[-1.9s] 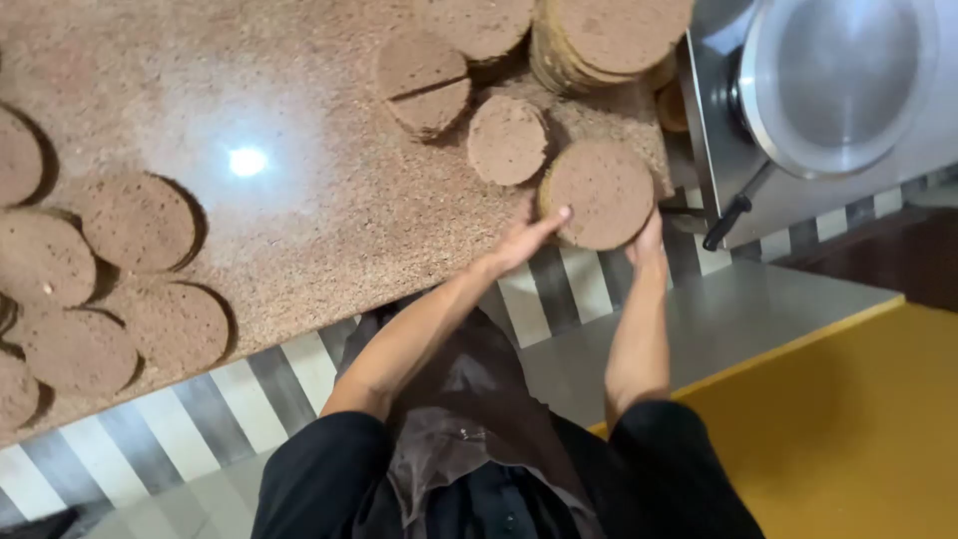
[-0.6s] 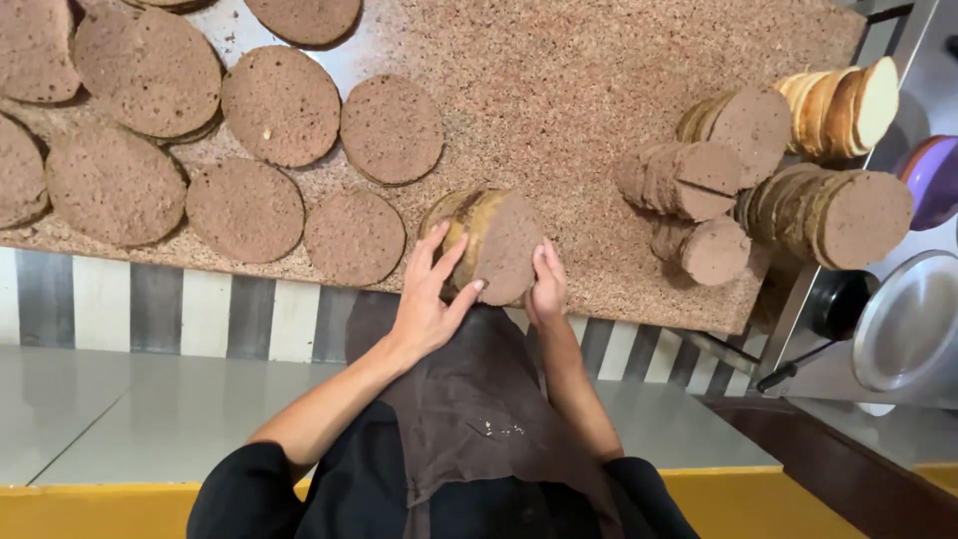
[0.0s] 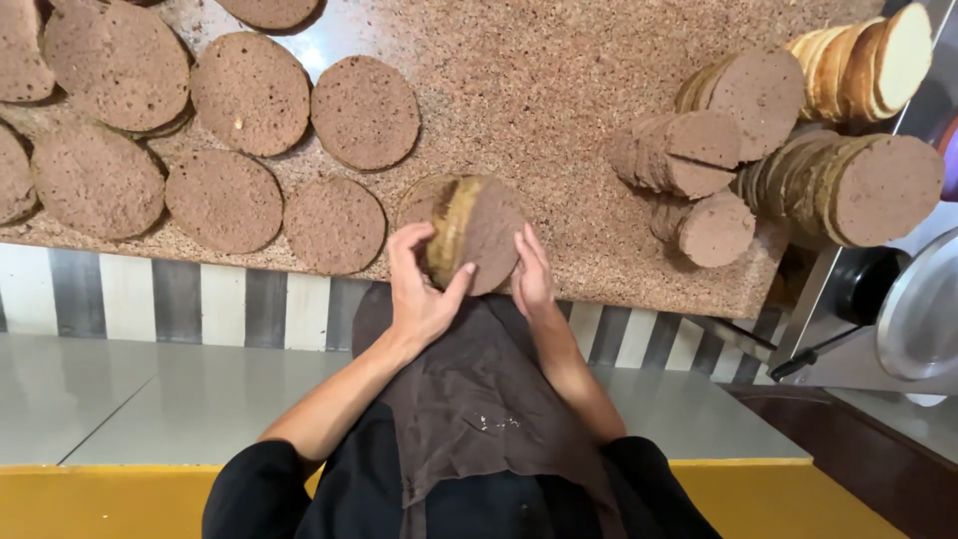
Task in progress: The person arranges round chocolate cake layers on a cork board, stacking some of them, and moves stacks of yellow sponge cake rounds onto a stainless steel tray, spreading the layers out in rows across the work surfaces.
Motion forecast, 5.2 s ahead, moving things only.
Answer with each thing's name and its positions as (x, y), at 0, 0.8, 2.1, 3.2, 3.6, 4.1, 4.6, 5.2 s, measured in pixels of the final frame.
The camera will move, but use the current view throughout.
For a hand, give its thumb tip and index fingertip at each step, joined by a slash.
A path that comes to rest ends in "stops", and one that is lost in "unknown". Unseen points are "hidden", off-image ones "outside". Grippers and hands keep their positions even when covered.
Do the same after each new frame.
chocolate cake layer: (461, 232) (424, 228) (436, 226) stops
chocolate cake layer: hidden (527, 246) (480, 217) stops
chocolate cake layer: hidden hidden (430, 232) outside outside stops
chocolate cake layer: hidden hidden hidden hidden hidden (372, 207) (376, 228) outside
left hand: (471, 265)/(427, 226) (400, 231)/(363, 194) (454, 256)/(431, 213) (363, 225)/(340, 201) (376, 236)/(336, 204) (383, 243)/(339, 208) (371, 225)/(342, 195) (351, 208)/(321, 183)
right hand: (520, 237)/(515, 217) (547, 245)/(573, 235) (485, 248)/(506, 214) outside (406, 51)/(409, 43) (419, 219)/(427, 178) (412, 236)/(422, 201) outside

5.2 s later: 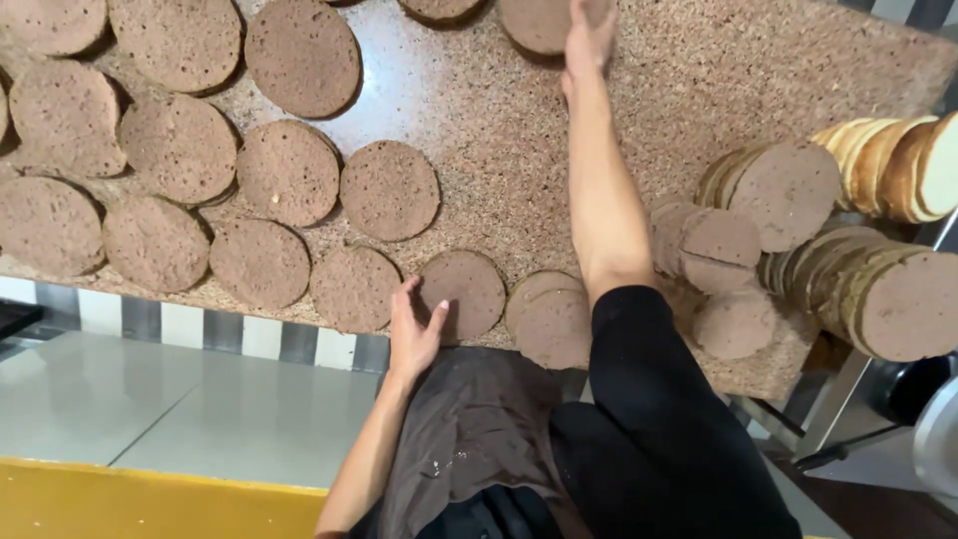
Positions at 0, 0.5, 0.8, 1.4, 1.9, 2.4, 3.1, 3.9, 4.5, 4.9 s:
chocolate cake layer: (512, 301) (512, 301) (512, 301) (512, 301) (512, 301) (512, 301) (443, 310) stops
chocolate cake layer: (548, 317) (544, 341) (539, 345) (534, 329) (524, 332) (539, 325) (526, 323) (530, 312) stops
darker chocolate cake layer: (461, 295) (463, 312) (461, 329) (457, 323) (448, 314) (486, 216) (482, 228) (486, 201) (474, 211) (474, 211)
chocolate cake layer: hidden hidden hidden hidden hidden (580, 233) (567, 241) (560, 221) (544, 239) (544, 239)
chocolate cake layer: (443, 6) (443, 6) (443, 6) (443, 6) (443, 6) (443, 6) (443, 6) (443, 6) (443, 6) outside
chocolate cake layer: (539, 19) hidden hidden hidden hidden hidden hidden (553, 10) outside (496, 93)
left hand: (445, 304)/(416, 278) (452, 313)/(424, 271) (447, 335)/(420, 289) (435, 313)/(420, 295) (435, 314)/(410, 291) (463, 234)/(451, 224) (434, 308)/(419, 275) (492, 195)/(479, 150) (388, 78)/(367, 63) outside
right hand: outside (559, 327)/(589, 307) (546, 343)/(584, 318) (553, 319)/(563, 300) (531, 336)/(546, 305) (596, 257)/(615, 241) (548, 325)/(573, 311) (554, 201)/(592, 175) outside (524, 105)/(542, 95)

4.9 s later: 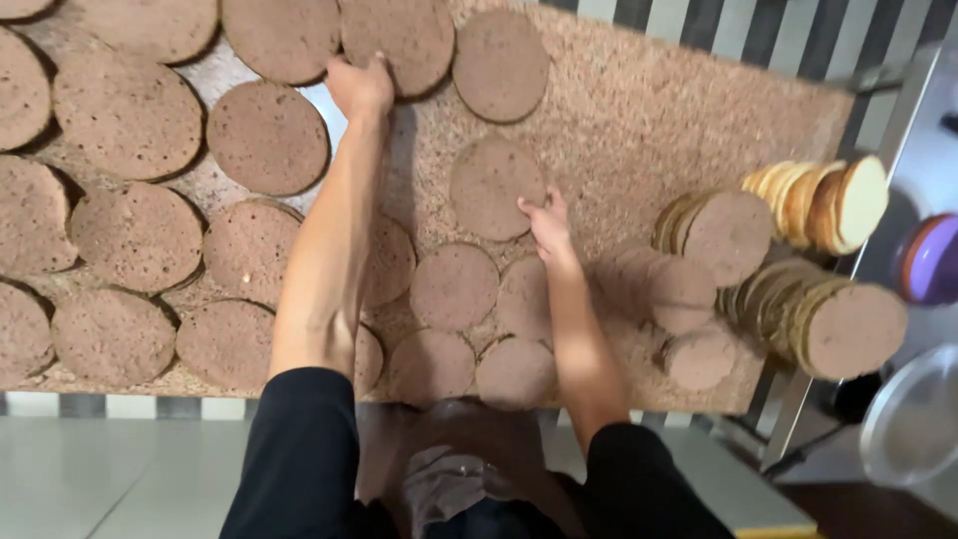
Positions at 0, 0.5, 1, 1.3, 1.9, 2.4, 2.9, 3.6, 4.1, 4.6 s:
chocolate cake layer: (398, 40) (381, 123) (397, 152) (411, 141) (411, 141) (411, 141) (411, 141) hidden hidden hidden
chocolate cake layer: (497, 187) (492, 185) (498, 179) (501, 163) (513, 162) stops
metal cake turntable with black base: (912, 419) (912, 419) (912, 419) (912, 419) (912, 419) (912, 419) (912, 419) outside outside hidden
long black-handled knife: (809, 477) (809, 477) (809, 477) (809, 477) (809, 477) (809, 477) (809, 477) (809, 477) (809, 477) (840, 445)
left hand: (382, 52)/(345, 57) (373, 147)/(341, 141) (402, 203)/(347, 176) (461, 255)/(420, 210) (581, 336)/(571, 294) (704, 335)/(678, 302) (747, 380)/(709, 347) (714, 386)/(691, 366) (740, 438)/(721, 418) (816, 474)/(808, 464)
right hand: (521, 192)/(535, 179) (518, 190)/(536, 175) (518, 196)/(543, 179) (524, 200)/(542, 180) (695, 342)/(709, 337) (746, 369)/(741, 349) (829, 401)/(803, 375) (897, 413)/(881, 401) (930, 392)/(916, 378) (835, 455)/(834, 452)

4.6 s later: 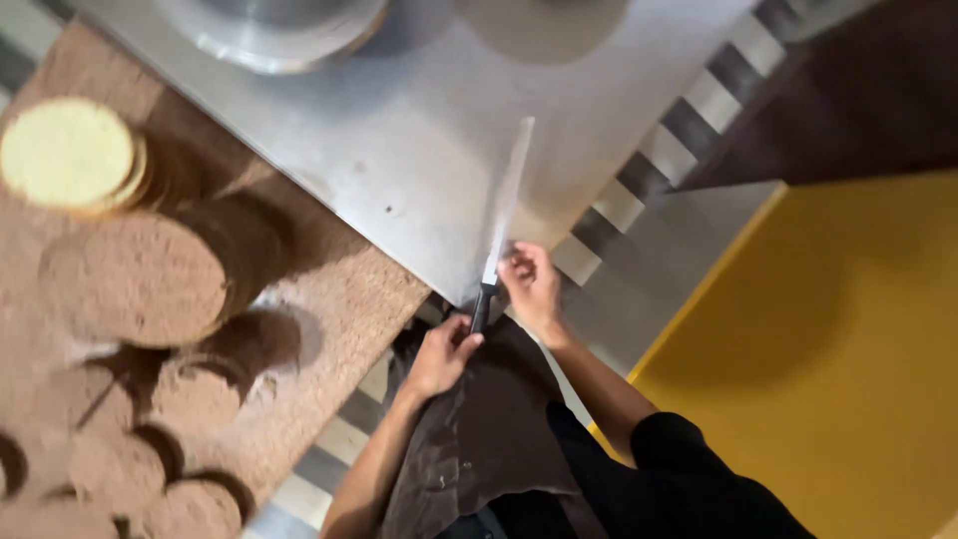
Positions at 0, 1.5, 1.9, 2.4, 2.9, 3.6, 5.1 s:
stack of small ragged chocolate rounds: (198, 392) (198, 392) (198, 392) (198, 392) (198, 392) (153, 442) (153, 428)
long black-handled knife: (498, 247) outside outside stops
left hand: (480, 337)/(473, 330) (295, 377)/(259, 416) (289, 386)/(259, 419) (310, 387)/(287, 408) (265, 433)/(269, 418) (164, 457)/(188, 432) (201, 382)/(222, 344)
right hand: (507, 263)/(515, 251) outside outside (388, 261)/(384, 213) (285, 323)/(286, 320) (179, 384)/(202, 348) (228, 334)/(231, 320)

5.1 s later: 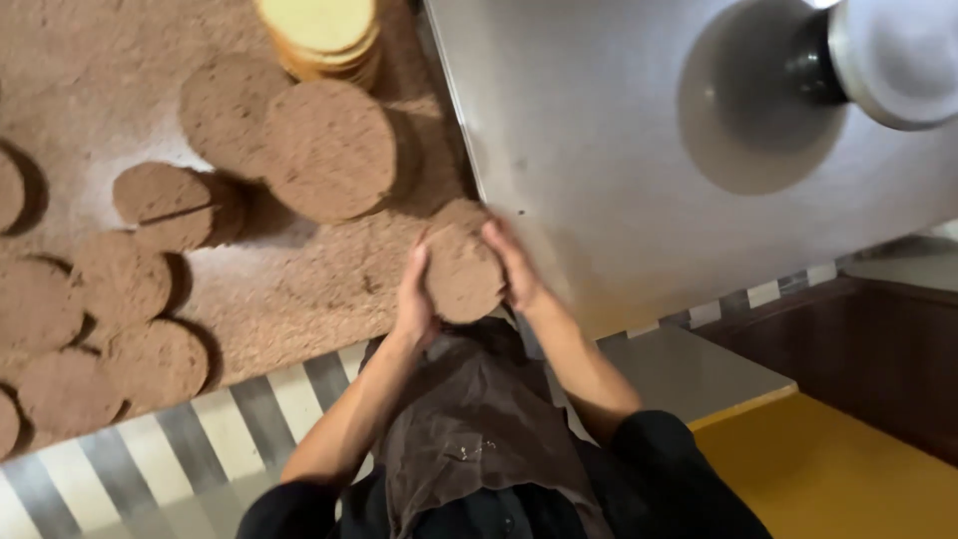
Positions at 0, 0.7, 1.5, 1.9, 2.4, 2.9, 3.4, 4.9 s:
stack of small ragged chocolate rounds: (463, 269) (603, 159) stops
chocolate cake stack with split top: (171, 207) (171, 207) (190, 221) (238, 257) (299, 323) (359, 332) (668, 242) (728, 216)
left hand: (418, 246)/(432, 224) (505, 170)/(487, 156) (154, 166)/(209, 163) (219, 203)/(269, 194) (271, 286)/(306, 270) (325, 303)/(345, 282) (669, 190)/(649, 204) (276, 174)/(271, 153)
right hand: (488, 225)/(465, 211) (655, 147)/(636, 139) (244, 185)/(262, 193) (272, 208)/(281, 210) (325, 271)/(320, 273) (385, 303)/(375, 292) (717, 226)/(685, 210) (347, 179)/(391, 122)

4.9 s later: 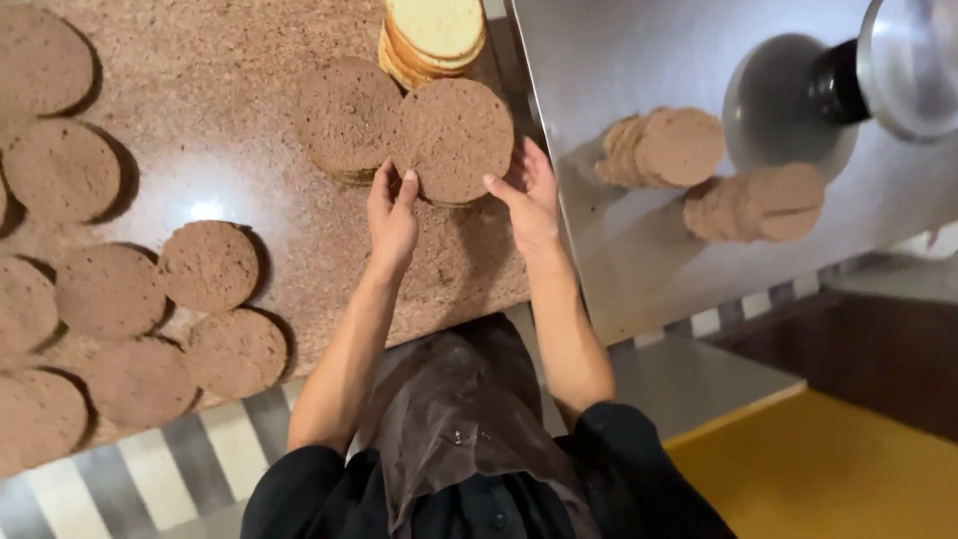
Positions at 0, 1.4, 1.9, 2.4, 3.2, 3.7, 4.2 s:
chocolate cake layer: (454, 139) (383, 314) (366, 357) (353, 345) (323, 328) stops
chocolate cake layer: hidden hidden (382, 272) (336, 258) (303, 250) stops
chocolate cake layer: hidden (485, 189) (485, 189) (485, 189) (485, 189) (466, 164) (475, 228)
left hand: (410, 174)/(397, 156) (355, 341)/(338, 332) (363, 388)/(312, 399) (361, 382)/(309, 365) (451, 219)/(412, 190) (432, 199)/(401, 177) (431, 241)/(412, 219)
right hand: (488, 180)/(520, 135) (403, 327)/(394, 284) (385, 281)/(390, 265) (359, 282)/(365, 258) (525, 192)/(556, 164) (504, 199)/(522, 169) (500, 238)/(521, 199)

